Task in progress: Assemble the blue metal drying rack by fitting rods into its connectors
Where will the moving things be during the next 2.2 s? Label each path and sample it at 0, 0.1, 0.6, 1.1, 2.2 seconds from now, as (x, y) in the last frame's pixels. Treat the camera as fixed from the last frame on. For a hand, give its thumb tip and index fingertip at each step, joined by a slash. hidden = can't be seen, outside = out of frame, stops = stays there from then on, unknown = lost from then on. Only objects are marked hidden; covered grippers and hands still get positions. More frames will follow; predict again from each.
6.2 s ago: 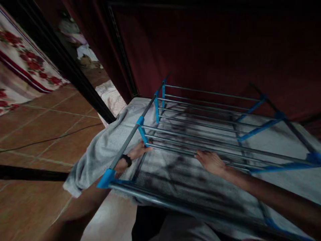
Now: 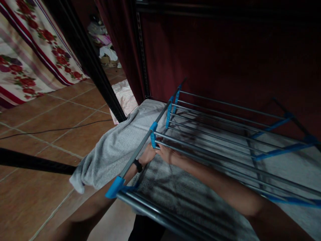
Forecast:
left hand: (162, 146)/(165, 144) (162, 150)/(163, 145) (155, 157)/(156, 154) (157, 153)/(158, 151) (159, 157)/(159, 154)
right hand: (157, 150)/(155, 144) (163, 155)/(158, 147) (183, 165)/(179, 162) (183, 165)/(178, 161) (183, 168)/(179, 163)

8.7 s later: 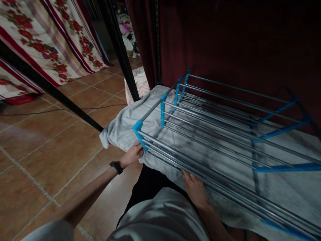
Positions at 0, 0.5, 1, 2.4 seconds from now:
left hand: (142, 151)/(145, 152) (144, 152)/(144, 153) (143, 150)/(145, 150) (149, 152)/(146, 152)

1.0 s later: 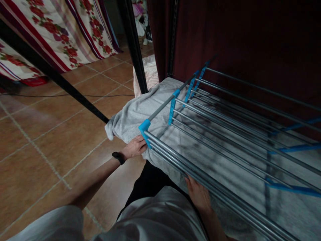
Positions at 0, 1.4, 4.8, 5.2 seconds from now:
left hand: (147, 147)/(149, 146) (153, 150)/(150, 149) (156, 150)/(156, 147) (156, 150)/(156, 147)

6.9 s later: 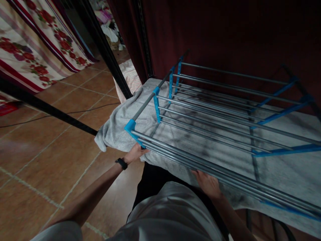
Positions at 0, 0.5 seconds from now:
left hand: (151, 150)/(151, 147) (146, 151)/(145, 148)

